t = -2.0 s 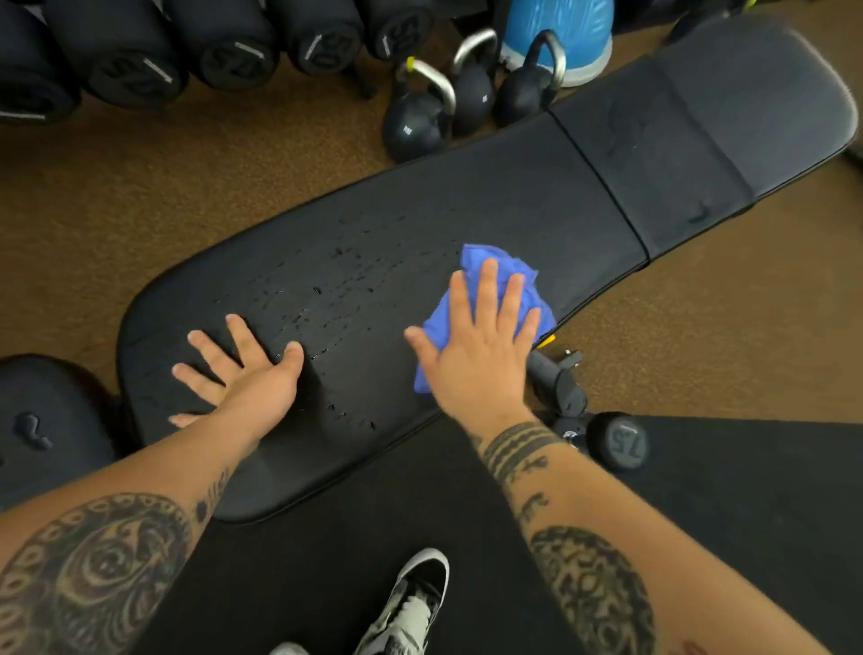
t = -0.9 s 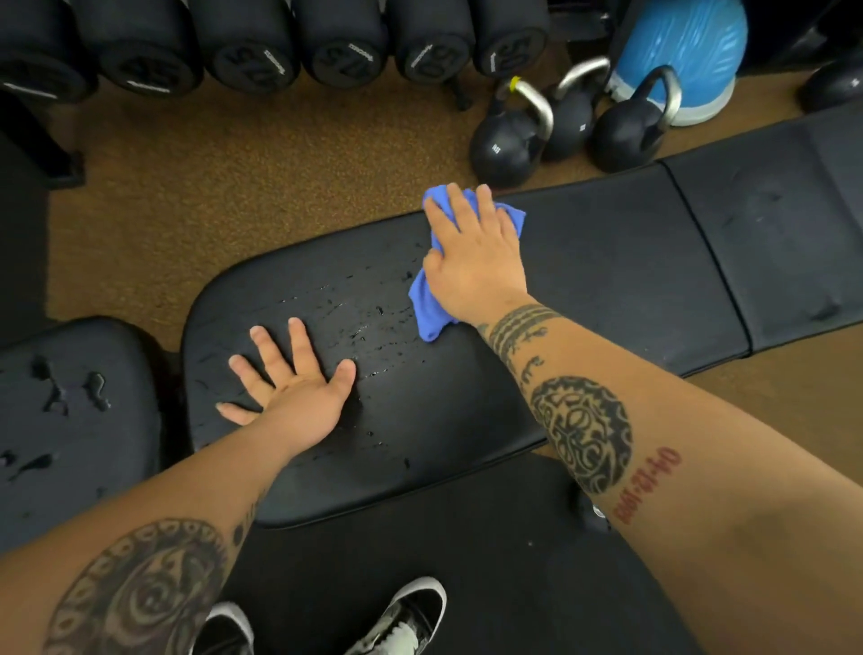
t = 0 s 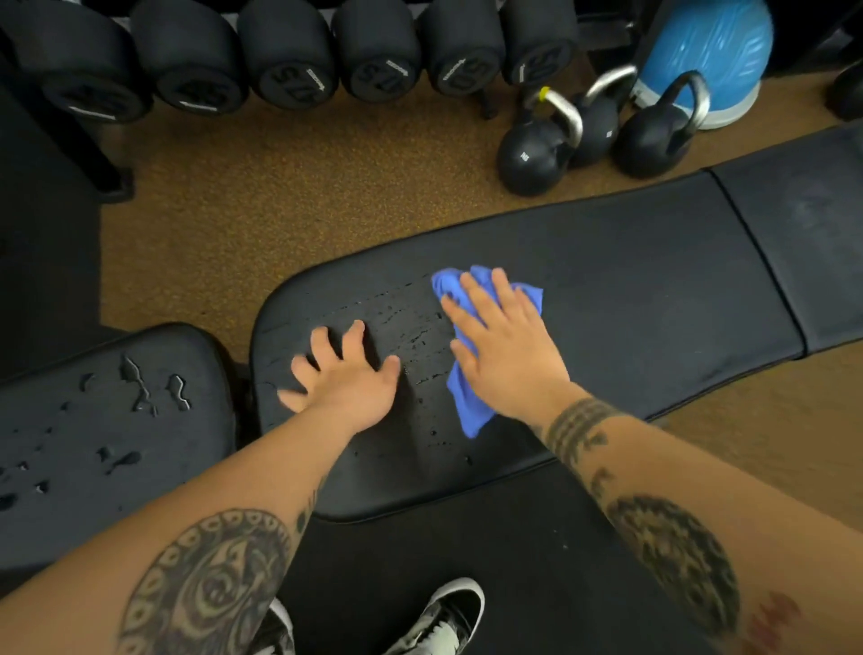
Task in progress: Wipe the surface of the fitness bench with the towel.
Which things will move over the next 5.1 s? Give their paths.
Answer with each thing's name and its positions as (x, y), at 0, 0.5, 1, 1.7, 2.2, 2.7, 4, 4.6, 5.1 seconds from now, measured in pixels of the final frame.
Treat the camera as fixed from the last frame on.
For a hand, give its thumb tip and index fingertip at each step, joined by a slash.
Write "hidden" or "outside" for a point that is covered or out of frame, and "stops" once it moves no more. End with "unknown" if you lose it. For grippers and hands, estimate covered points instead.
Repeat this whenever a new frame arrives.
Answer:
blue towel: (483, 335) (448, 272) (502, 294) (569, 391) (332, 525) (246, 552) (460, 520) (290, 397) (298, 268)
left hand: (396, 350)/(357, 316) (366, 370)/(333, 303) (356, 381)/(333, 305) (314, 430)/(315, 376) (269, 504)/(314, 502) (237, 559)/(239, 550) (432, 482)/(453, 504) (327, 436)/(287, 411) (311, 287)/(298, 263)
right hand: (460, 342)/(456, 300) (415, 267)/(434, 228) (469, 293)/(492, 251) (537, 388)/(566, 352) (363, 504)/(361, 467) (487, 372)/(501, 338) (486, 363)/(522, 319) stops

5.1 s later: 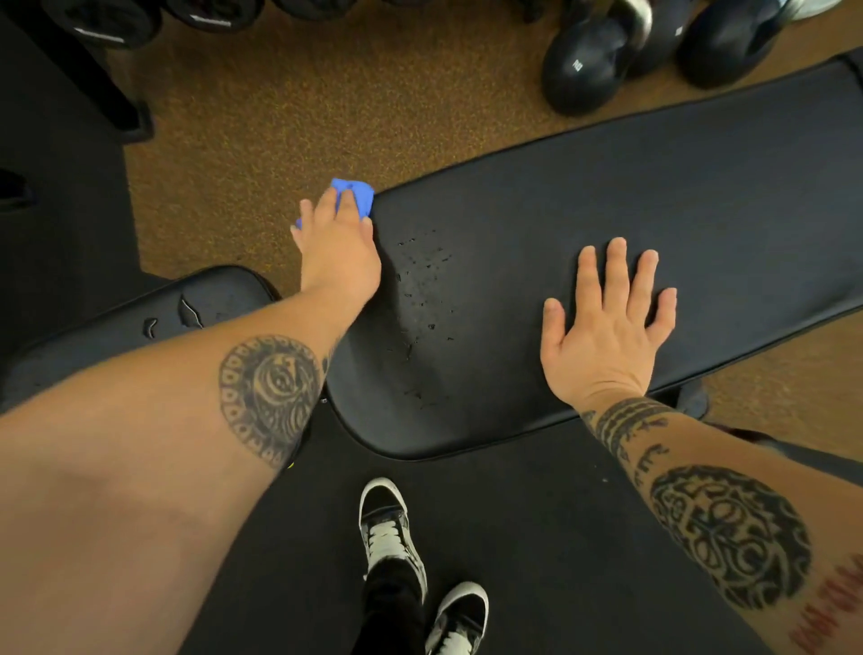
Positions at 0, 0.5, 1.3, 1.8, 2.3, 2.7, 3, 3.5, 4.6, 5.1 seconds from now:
blue towel: (345, 203) (480, 320) (414, 308) (593, 257) (468, 214) (607, 100) (495, 195) (290, 285) (200, 268) (240, 313)
left hand: (361, 223)/(344, 197) (472, 374)/(478, 341) (294, 323)/(313, 313) (398, 291)/(370, 238) (405, 289)/(367, 232) (405, 289)/(368, 225) (404, 290)/(368, 228) (197, 285)/(186, 242) (75, 410)/outside (74, 410)/outside
right hand: (558, 302)/(597, 254) (558, 302)/(596, 254) (397, 358)/(384, 327) (604, 315)/(585, 278) (487, 284)/(460, 243) (621, 92)/(617, 109) (464, 152)/(465, 163) (295, 274)/(284, 272) (214, 300)/(187, 260) (266, 377)/(246, 320)

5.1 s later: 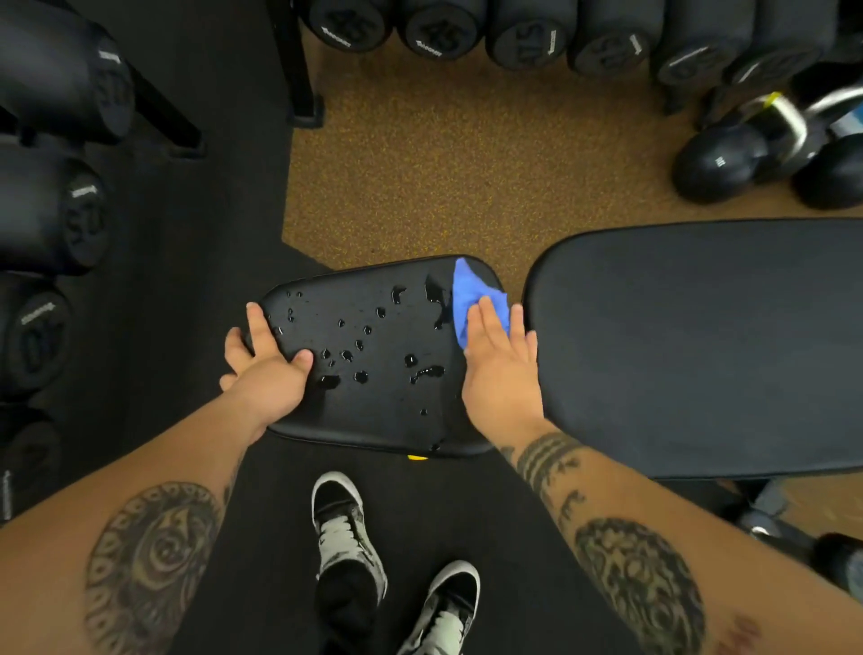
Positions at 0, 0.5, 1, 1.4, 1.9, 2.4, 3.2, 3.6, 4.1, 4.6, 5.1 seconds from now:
blue towel: (477, 300) (379, 272) (405, 364) (419, 425) (376, 312) (490, 337) (272, 365) (332, 279) (414, 341) (276, 279) (443, 292)
left hand: (303, 349)/(250, 307) (302, 349)/(248, 305) (302, 349)/(248, 305) (398, 393)/(402, 353) (405, 341)/(386, 299) (502, 380)/(522, 345) (256, 356)/(235, 327) (308, 251)/(315, 234) (243, 325)/(239, 312) (203, 322)/(265, 324) (239, 285)/(267, 281)
right hand: (484, 363)/(479, 307) (400, 322)/(373, 292) (440, 427)/(400, 387) (450, 371)/(412, 364) (553, 397)/(584, 350) (553, 392)/(584, 346) (557, 390)/(582, 342) (394, 309)/(411, 278) (380, 376)/(410, 336) (253, 322)/(256, 287) (424, 334)/(432, 298)

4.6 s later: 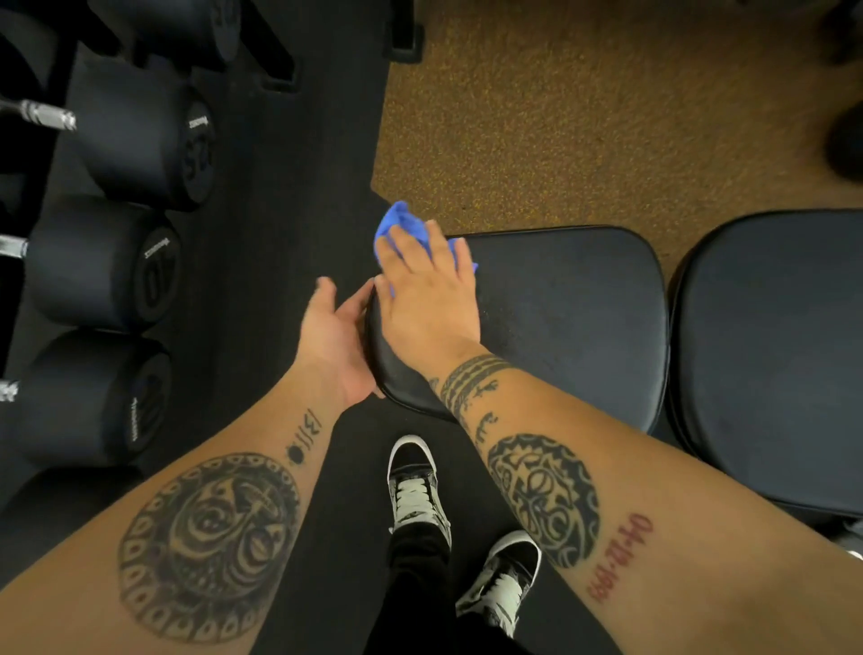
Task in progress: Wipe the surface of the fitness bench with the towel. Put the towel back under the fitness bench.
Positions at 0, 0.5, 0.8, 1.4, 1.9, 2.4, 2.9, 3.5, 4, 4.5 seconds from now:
blue towel: (411, 238) (592, 268) (466, 261) (459, 217) (389, 240) (527, 361) (560, 288) outside outside outside
left hand: (333, 277)/(387, 284) (381, 242)/(403, 239) (354, 241)/(398, 248) (328, 248)/(358, 262) (331, 253)/(350, 247) (494, 340)/(475, 346) (455, 283)/(452, 258) outside outside outside
right hand: (386, 283)/(387, 244) (563, 313)/(575, 274) (455, 329)/(456, 278) (477, 218)/(481, 219) (399, 261)/(389, 241) (569, 350)/(578, 328) (494, 325)/(512, 269) outside outside outside

